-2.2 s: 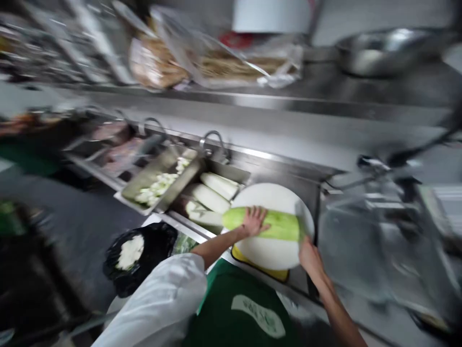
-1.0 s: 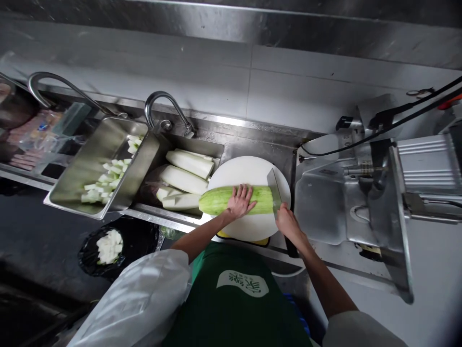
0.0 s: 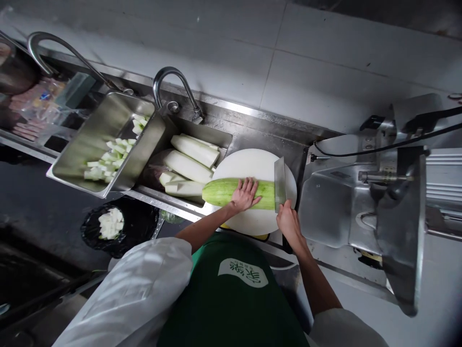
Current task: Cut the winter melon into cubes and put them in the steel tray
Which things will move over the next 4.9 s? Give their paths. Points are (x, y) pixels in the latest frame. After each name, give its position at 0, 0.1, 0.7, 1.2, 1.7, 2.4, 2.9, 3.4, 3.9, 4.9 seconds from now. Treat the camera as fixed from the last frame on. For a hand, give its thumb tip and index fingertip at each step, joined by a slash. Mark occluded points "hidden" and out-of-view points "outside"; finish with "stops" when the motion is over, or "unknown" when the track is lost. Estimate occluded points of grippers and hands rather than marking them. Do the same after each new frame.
left hand: (260, 197)/(257, 181) (260, 197)/(257, 181) (261, 196)/(258, 180) (261, 196)/(257, 181) (261, 196)/(255, 181) (264, 194)/(259, 179) (280, 204)/(291, 194) (292, 192)/(291, 189) (280, 219)/(276, 224) (252, 204)/(248, 179)
right hand: (282, 207)/(282, 206) (281, 206)/(282, 204) (278, 200)/(279, 198) (279, 207)/(281, 205) (278, 217)/(281, 215) (274, 215)/(278, 215) (275, 214)/(277, 213) (275, 214)/(276, 210) (276, 213)/(276, 215) (275, 224)/(277, 225)

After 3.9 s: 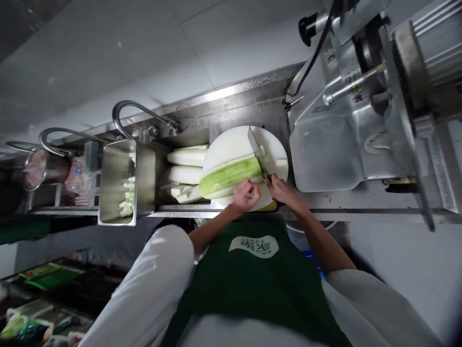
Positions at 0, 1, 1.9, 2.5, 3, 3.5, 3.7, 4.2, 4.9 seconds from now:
steel cleaver with black handle: (258, 153) (252, 159) (250, 154) (245, 160) (244, 158) (240, 155) (242, 157) (238, 165) (238, 164)
long green winter melon slab: (230, 177) (227, 178) (226, 177) (224, 178) (222, 179) (221, 179) (221, 180) (219, 181) (219, 183)
left hand: (259, 185)/(258, 191) (243, 182)/(231, 161) (239, 191)/(233, 160) (238, 189)/(228, 163) (238, 189)/(229, 163) (233, 192)/(223, 165) stops
right hand: (266, 181)/(269, 182) (264, 191)/(269, 192) (259, 181)/(264, 182) (257, 190)/(263, 192) (254, 184)/(259, 185) (252, 182)/(257, 183) (253, 186)/(260, 188) (249, 193)/(254, 195) (247, 189)/(253, 189)

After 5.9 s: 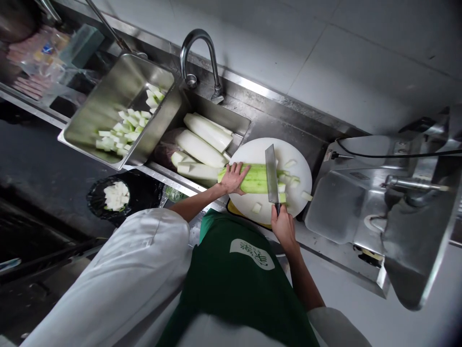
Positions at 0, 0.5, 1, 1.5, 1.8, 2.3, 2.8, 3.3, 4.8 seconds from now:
steel cleaver with black handle: (271, 174) (268, 168) (272, 166) (265, 169) (263, 165) (263, 167) (268, 167) (263, 169) (262, 166)
left hand: (245, 194)/(249, 166) (244, 194)/(250, 166) (250, 193)/(250, 166) (250, 187)/(248, 172) (250, 187)/(248, 171) (250, 193)/(246, 165) (248, 193)/(249, 168) (250, 185)/(247, 171) (243, 179)/(234, 166)
right hand: (273, 208)/(276, 211) (270, 197)/(272, 200) (276, 197)/(279, 200) (270, 200)/(273, 203) (266, 195)/(270, 198) (265, 193)/(268, 197) (273, 193)/(276, 195) (271, 199)/(275, 202) (269, 193)/(271, 197)

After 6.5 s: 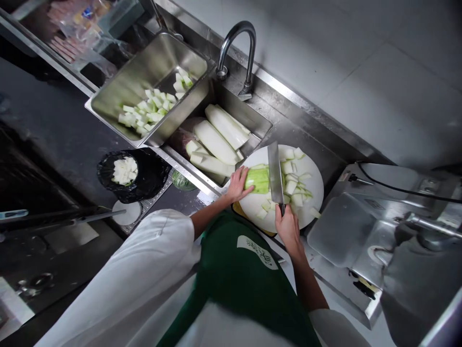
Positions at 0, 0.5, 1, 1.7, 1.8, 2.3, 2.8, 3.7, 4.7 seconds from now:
steel cleaver with black handle: (275, 173) (263, 175) (265, 173) (260, 178) (257, 177) (266, 175) (262, 178) (257, 173) (264, 171)
left hand: (254, 186)/(248, 168) (253, 181)/(250, 170) (257, 182)/(253, 170) (253, 181)/(252, 170) (253, 181)/(252, 170) (260, 183)/(260, 171) (254, 186)/(252, 173) (242, 183)/(238, 170) (251, 190)/(252, 178)
right hand: (276, 206)/(278, 210) (265, 205)/(268, 210) (270, 201)/(272, 205) (263, 209)/(266, 214) (261, 205)/(264, 208) (272, 203)/(274, 206) (265, 211)/(269, 215) (261, 206)/(264, 210) (271, 201)/(274, 204)

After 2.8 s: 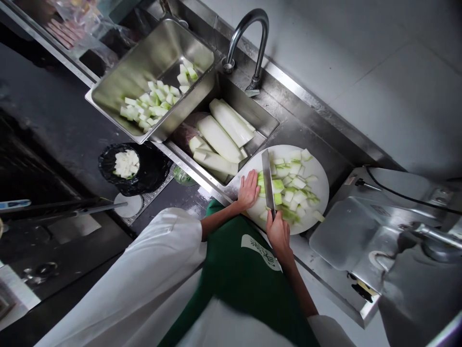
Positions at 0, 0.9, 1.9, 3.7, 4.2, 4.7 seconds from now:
steel cleaver with black handle: (268, 179) (263, 174) (270, 172) hidden hidden (335, 252)
left hand: (259, 187)/(258, 173) (247, 184)/(244, 170) (255, 191)/(257, 178) (235, 131)/(231, 126) (232, 129)/(233, 128) (189, 100)/(183, 84)
right hand: (269, 213)/(273, 217) (265, 208)/(269, 212) (276, 204)/(279, 206) unknown

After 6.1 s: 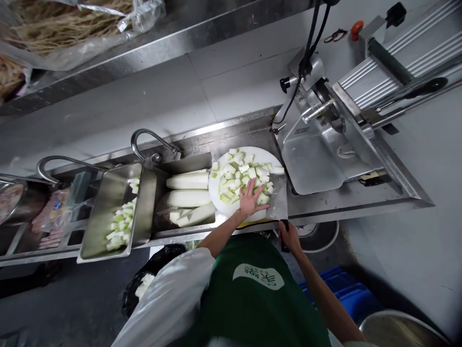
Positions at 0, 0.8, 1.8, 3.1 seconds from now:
steel cleaver with black handle: (277, 199) (265, 208) (118, 217) (251, 201)
handful of winter melon cubes: (258, 188) (256, 186) (122, 223) hidden
left hand: (268, 206)/(264, 185) (274, 204)/(271, 186) (102, 219)/(103, 218) (241, 199)/(235, 180)
right hand: (279, 221)/(282, 229) (265, 221)/(267, 228) (129, 232)/(141, 233) (245, 218)/(247, 227)

